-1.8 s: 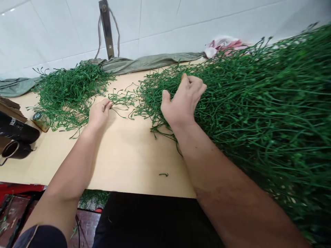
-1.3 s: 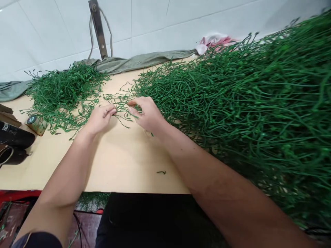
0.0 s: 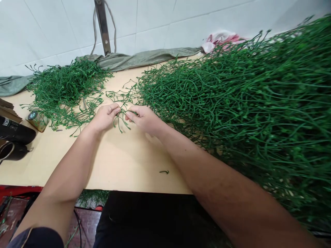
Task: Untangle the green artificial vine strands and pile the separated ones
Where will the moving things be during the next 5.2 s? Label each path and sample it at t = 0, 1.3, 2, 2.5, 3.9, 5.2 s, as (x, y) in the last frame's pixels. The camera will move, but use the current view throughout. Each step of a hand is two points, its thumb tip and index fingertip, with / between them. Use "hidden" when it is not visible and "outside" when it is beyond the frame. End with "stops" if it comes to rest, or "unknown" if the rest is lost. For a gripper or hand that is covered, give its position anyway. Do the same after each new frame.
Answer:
left hand: (120, 110)/(116, 117) (118, 107)/(117, 114) (113, 103)/(113, 110) (124, 107)/(122, 115) (121, 98)/(117, 108) (122, 96)/(119, 106)
right hand: (126, 114)/(128, 120) (128, 118)/(134, 124) (159, 93)/(166, 86) (127, 113)/(124, 109) (131, 107)/(130, 116) (137, 103)/(130, 107)

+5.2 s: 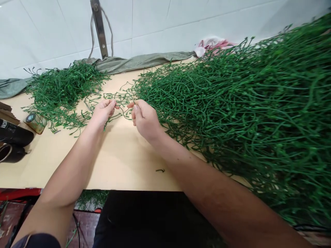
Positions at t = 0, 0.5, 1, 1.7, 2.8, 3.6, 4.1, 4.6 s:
green artificial vine strand: (119, 112) (112, 115) (116, 107) hidden hidden hidden hidden hidden
bunch of green artificial vine strands: hidden hidden hidden hidden (119, 120) (115, 123) (111, 127) (109, 132)
left hand: (119, 98)/(116, 108) (111, 100)/(110, 107) (118, 100)/(118, 109) (140, 107)/(139, 98) (127, 105)/(122, 111) (120, 110)/(120, 105) (120, 114)/(120, 110) (122, 114)/(117, 118)
right hand: (134, 105)/(127, 108) (121, 125)/(120, 132) (160, 91)/(164, 83) (120, 116)/(126, 116) (132, 99)/(140, 93) (134, 105)/(136, 112) (132, 107)/(133, 112) (130, 110)/(137, 118)

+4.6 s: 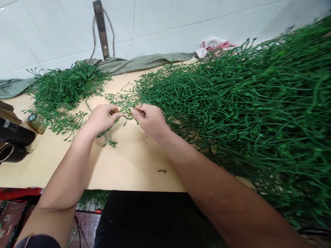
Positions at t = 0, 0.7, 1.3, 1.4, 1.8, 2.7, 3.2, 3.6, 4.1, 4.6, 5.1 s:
bunch of green artificial vine strands: (110, 132) (112, 134) (116, 133) (116, 133) (115, 133) (101, 127) (108, 131) (109, 134) (112, 135) (113, 133) (114, 138)
left hand: (123, 115)/(118, 118) (121, 116)/(123, 113) (120, 117)/(121, 119) (118, 117)/(121, 117) (119, 118)/(126, 115) (105, 107)/(104, 114) (120, 109)/(121, 114) (121, 116)/(124, 116) (131, 112)/(132, 116) (134, 105)/(128, 116) (140, 119)/(132, 125)
right hand: (131, 110)/(138, 118) (132, 111)/(134, 112) (130, 110)/(133, 116) (130, 111)/(133, 117) (131, 108)/(138, 117) (141, 101)/(144, 111) (131, 112)/(130, 103) (130, 115)/(131, 120) (128, 116)/(130, 123) (131, 111)/(134, 119) (130, 112)/(142, 115)

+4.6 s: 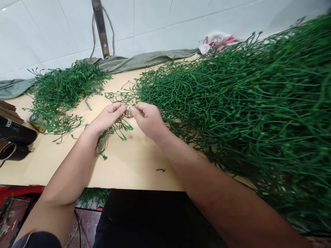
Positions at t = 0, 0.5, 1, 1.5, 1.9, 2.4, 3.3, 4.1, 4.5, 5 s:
bunch of green artificial vine strands: (112, 132) (113, 136) (114, 136) (113, 137) (114, 140) (115, 139) (115, 139) (115, 139) (121, 139) (116, 133)
left hand: (132, 104)/(127, 114) (139, 118)/(131, 124) (142, 108)/(130, 118) (132, 106)/(127, 117) (131, 105)/(126, 115) (131, 104)/(127, 113) (136, 112)/(129, 112) (130, 115)/(127, 117) (132, 113)/(128, 117) (118, 106)/(121, 111)
right hand: (130, 110)/(133, 117) (129, 111)/(141, 114) (130, 100)/(139, 105) (169, 81)/(164, 87) (127, 112)/(129, 115) (125, 120)/(131, 123) (127, 120)/(132, 120) (127, 113)/(140, 120) (129, 118)/(138, 125) (144, 102)/(152, 112)

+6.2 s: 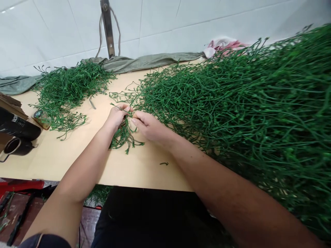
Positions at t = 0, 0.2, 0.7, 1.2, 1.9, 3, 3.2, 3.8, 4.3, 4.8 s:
bunch of green artificial vine strands: (124, 134) (125, 134) (118, 130) (123, 135) (123, 133) (122, 133) (121, 133) (120, 131) (120, 127) hidden
left hand: (131, 109)/(131, 111) (124, 107)/(125, 109) (123, 102)/(124, 105) (132, 104)/(133, 107) (119, 104)/(120, 106) (129, 105)/(129, 107) (122, 105)/(123, 107) (122, 100)/(123, 103) (112, 92)/(117, 93) (129, 97)/(125, 99)
right hand: (132, 119)/(139, 124) (128, 125)/(136, 130) (183, 81)/(168, 94) (128, 121)/(133, 120) (129, 123)/(131, 133) (136, 111)/(133, 118) (129, 121)/(124, 128) (178, 86)/(190, 70) (128, 122)/(128, 118) (142, 107)/(149, 111)

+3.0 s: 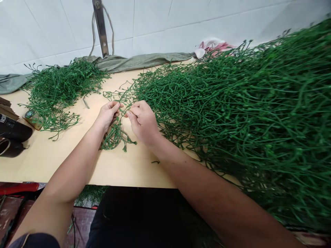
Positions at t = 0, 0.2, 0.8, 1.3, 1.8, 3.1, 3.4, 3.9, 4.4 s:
green artificial vine sprig: hidden hidden hidden hidden hidden (124, 117) (124, 116) (116, 116) (124, 122)
left hand: (122, 104)/(122, 107) (115, 104)/(116, 107) (114, 100)/(115, 103) (104, 92)/(110, 93) (121, 97)/(118, 99) (122, 105)/(123, 110) (118, 104)/(120, 108) (108, 103)/(109, 107) (123, 107)/(121, 109)
right hand: (128, 111)/(125, 118) (121, 121)/(116, 128) (168, 86)/(178, 70) (121, 122)/(120, 118) (134, 107)/(141, 110) (142, 99)/(140, 102) (140, 97)/(142, 106) (154, 90)/(153, 98) (126, 117)/(124, 112)

